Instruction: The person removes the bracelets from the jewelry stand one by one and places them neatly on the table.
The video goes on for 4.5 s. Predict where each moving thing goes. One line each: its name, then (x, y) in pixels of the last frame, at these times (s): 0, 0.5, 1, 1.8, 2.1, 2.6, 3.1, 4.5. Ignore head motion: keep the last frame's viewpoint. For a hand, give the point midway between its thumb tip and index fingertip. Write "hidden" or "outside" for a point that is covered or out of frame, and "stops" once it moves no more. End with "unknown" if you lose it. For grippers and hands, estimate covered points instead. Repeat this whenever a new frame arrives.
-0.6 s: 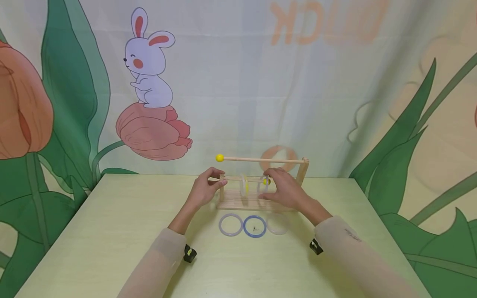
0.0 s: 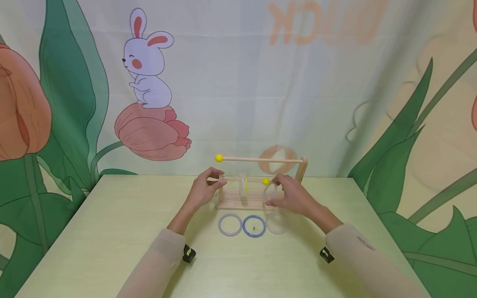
pale lavender bracelet: (271, 195) (266, 209) (246, 229) (226, 247) stops
right hand: (267, 190) (263, 204) (245, 220) (227, 238) (226, 239) (228, 240) (228, 243) (231, 237)

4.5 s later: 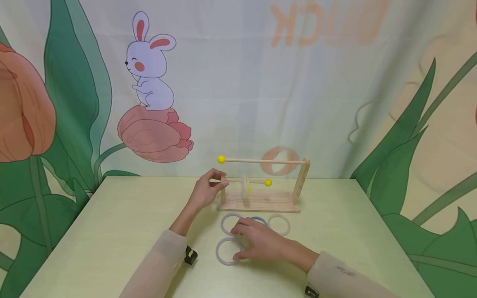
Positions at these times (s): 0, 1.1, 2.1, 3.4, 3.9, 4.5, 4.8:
yellow bracelet: (248, 189) (248, 189) (248, 189) (260, 188) (265, 189) (268, 190) (270, 190)
right hand: (233, 239) (243, 184) (245, 184) (257, 182) (262, 183) (265, 184) (267, 184)

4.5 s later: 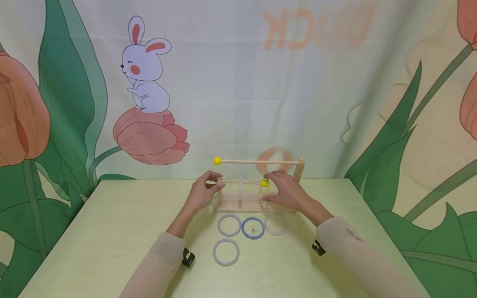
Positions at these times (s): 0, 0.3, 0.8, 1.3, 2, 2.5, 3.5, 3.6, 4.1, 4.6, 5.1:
yellow bracelet: (265, 190) (266, 190) (269, 199) (261, 219) (252, 244) (250, 250) (253, 251) stops
right hand: (262, 185) (263, 185) (266, 193) (260, 212) (252, 233) (250, 239) (253, 242) stops

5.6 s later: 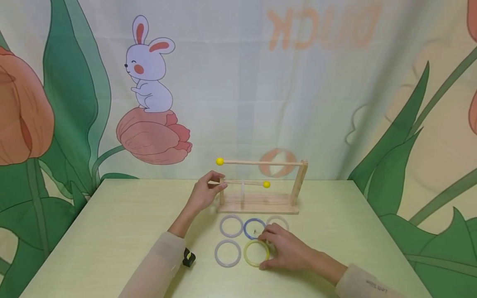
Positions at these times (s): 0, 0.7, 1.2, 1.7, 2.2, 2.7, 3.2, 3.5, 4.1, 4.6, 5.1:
right hand: (257, 245) (256, 239) (252, 218) (248, 208) (244, 190) (241, 182) (241, 183) (241, 183) (241, 185) (241, 186) (246, 184)

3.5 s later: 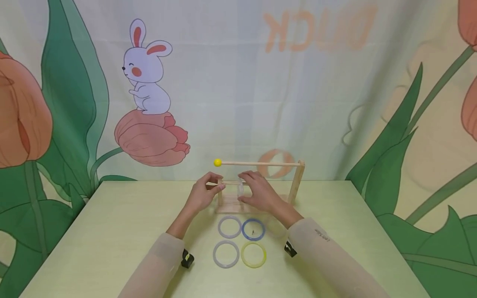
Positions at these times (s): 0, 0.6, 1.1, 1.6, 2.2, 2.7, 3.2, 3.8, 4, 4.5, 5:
translucent white bracelet: (240, 190) (241, 190) (242, 190) (246, 190) (260, 190) (267, 194) (272, 203) (275, 228) (277, 238) (280, 247) (280, 251)
right hand: (239, 184) (239, 186) (239, 186) (244, 185) (256, 185) (262, 190) (267, 198) (272, 221) (272, 229) (276, 239) (275, 244)

